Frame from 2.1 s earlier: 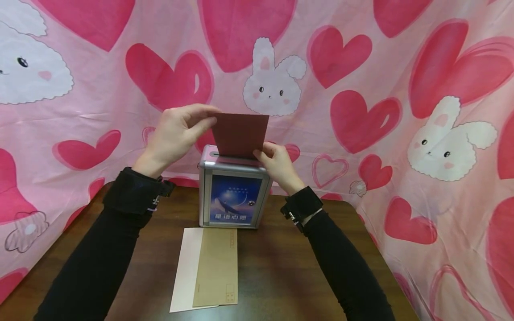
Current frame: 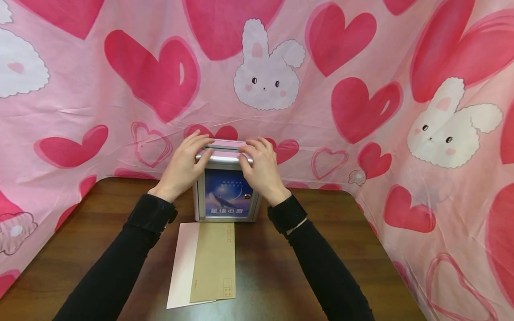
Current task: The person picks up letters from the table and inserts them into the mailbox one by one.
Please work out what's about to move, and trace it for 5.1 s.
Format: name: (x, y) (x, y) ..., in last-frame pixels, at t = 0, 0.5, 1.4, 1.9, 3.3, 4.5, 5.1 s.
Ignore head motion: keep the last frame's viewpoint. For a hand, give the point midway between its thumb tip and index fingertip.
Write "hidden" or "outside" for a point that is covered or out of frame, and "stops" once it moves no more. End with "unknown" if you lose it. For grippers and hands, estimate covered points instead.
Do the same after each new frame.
brown kraft envelope: (214, 260) (214, 260) (214, 260) (218, 260) (230, 256) (244, 214) (244, 194)
left hand: (209, 146) (195, 154) (197, 220) (199, 229) (212, 224) unknown
right hand: (236, 153) (234, 165) (223, 236) (216, 273) (237, 252) (248, 207) (249, 168)

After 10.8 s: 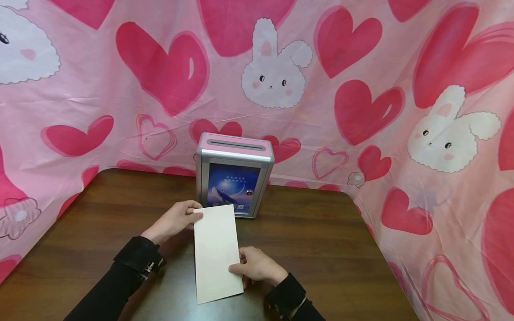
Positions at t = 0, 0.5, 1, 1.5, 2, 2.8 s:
pale pink envelope: (218, 252) (222, 236) (238, 219) (251, 199) (249, 161) (244, 134)
left hand: (198, 215) (200, 204) (205, 221) (214, 225) (218, 180) (223, 120)
right hand: (227, 270) (232, 254) (245, 213) (258, 177) (252, 150) (253, 127)

